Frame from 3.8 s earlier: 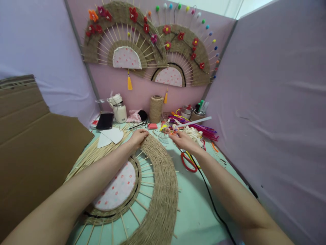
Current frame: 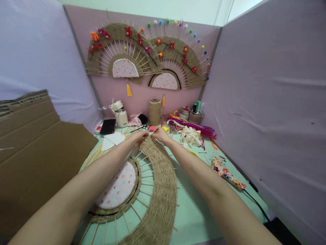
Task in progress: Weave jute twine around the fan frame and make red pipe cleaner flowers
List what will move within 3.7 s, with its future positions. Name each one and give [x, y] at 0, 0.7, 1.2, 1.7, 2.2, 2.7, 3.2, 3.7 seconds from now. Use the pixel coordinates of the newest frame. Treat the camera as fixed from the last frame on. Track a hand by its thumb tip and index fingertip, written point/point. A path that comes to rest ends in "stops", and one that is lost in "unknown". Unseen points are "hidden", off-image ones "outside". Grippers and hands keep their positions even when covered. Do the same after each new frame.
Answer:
right hand: [152, 136]/[154, 132] [153, 136]/[154, 132] [151, 134]/[153, 137] stops

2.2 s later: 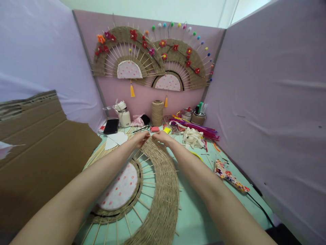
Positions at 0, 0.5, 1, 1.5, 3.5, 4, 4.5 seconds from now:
floral hot glue gun: [228, 176] [228, 176] [228, 176] [228, 176] [175, 137] [167, 134] [165, 134]
right hand: [153, 136]/[155, 139] [153, 137]/[155, 139] [153, 137]/[155, 139] [156, 136]/[155, 139] [170, 140]/[173, 145] [164, 137]/[167, 142] [163, 138]/[166, 143]

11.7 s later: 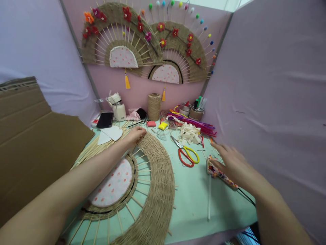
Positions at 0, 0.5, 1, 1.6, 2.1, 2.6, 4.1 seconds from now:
right hand: [210, 158]/[208, 146] [148, 127]/[147, 127] [150, 128]/[149, 126] [152, 130]/[151, 132] [152, 132]/[151, 133] [150, 130]/[152, 131] [149, 132]/[152, 131]

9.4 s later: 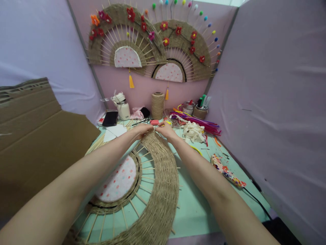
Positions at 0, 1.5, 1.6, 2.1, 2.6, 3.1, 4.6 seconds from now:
undecorated jute woven fan frame: [144, 186] [144, 185] [144, 185] [144, 185] [145, 185] [145, 185] [161, 106]
left hand: [156, 130]/[153, 129] [153, 131]/[155, 126] [153, 131]/[155, 126] [155, 128]/[155, 128] [149, 127]/[147, 128] [127, 144]/[126, 143] [156, 126]/[153, 122]
right hand: [155, 129]/[159, 126] [157, 129]/[158, 128] [157, 129]/[159, 128] [155, 130]/[158, 127] [159, 131]/[161, 130] [163, 127]/[164, 126] [160, 132]/[159, 131]

